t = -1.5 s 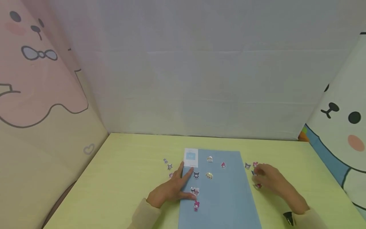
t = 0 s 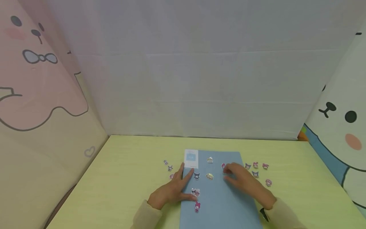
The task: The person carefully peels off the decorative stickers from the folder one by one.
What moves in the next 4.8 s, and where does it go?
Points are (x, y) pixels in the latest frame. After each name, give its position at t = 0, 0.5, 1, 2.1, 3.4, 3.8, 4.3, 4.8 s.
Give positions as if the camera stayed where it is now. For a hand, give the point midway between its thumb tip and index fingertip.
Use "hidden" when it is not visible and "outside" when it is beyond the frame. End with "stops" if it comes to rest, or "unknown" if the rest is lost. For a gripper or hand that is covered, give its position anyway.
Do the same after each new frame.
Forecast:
pale yellow character sticker: (210, 176) (210, 176) (210, 176) (209, 177) (224, 177) (230, 177) (237, 177) (248, 174)
right hand: (224, 176) (216, 177) (212, 178) (211, 176) (227, 176) (232, 176) (240, 175) (251, 172)

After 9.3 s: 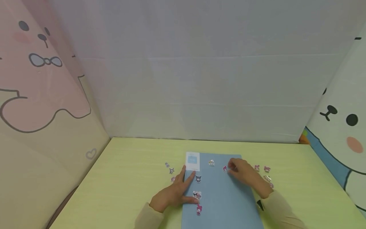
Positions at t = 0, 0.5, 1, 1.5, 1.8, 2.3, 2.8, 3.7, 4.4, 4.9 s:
pink hooded character sticker: (225, 169) (225, 169) (225, 169) (225, 169) (227, 168) (231, 170) (237, 172) (251, 175) (259, 180) (266, 185)
right hand: (228, 170) (225, 170) (226, 169) (226, 168) (228, 167) (232, 168) (238, 170) (251, 173) (259, 177) (265, 180)

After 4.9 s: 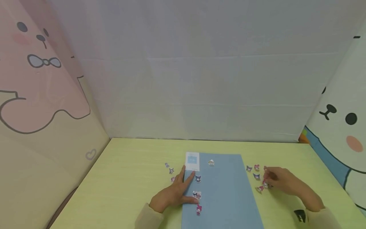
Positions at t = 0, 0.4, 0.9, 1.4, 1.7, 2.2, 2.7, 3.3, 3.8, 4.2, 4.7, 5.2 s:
pink hooded character sticker: (265, 184) (269, 191) stops
right hand: (264, 180) (268, 186) (268, 190) (264, 185) (258, 180) (250, 176) (241, 172) (231, 169) (224, 166) (218, 166) (213, 165) (211, 164)

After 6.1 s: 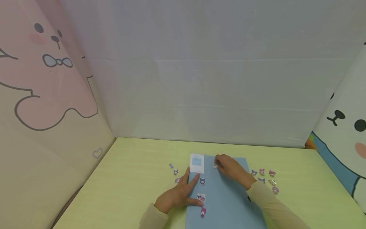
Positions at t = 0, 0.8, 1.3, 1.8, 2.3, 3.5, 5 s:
white puppy character sticker: (216, 165) (221, 165) (228, 167) (235, 169) (243, 170) (267, 177) (282, 185)
right hand: (216, 166) (221, 163) (228, 165) (235, 167) (244, 169) (266, 176) (284, 184)

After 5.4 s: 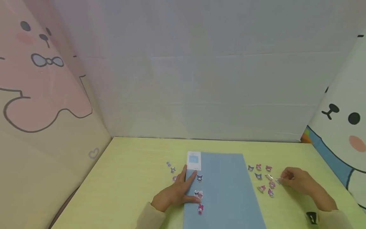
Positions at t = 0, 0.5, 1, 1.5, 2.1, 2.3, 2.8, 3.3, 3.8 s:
right hand: (281, 179) (279, 177) (270, 176) (258, 180) (244, 189) (240, 192) (239, 196) stops

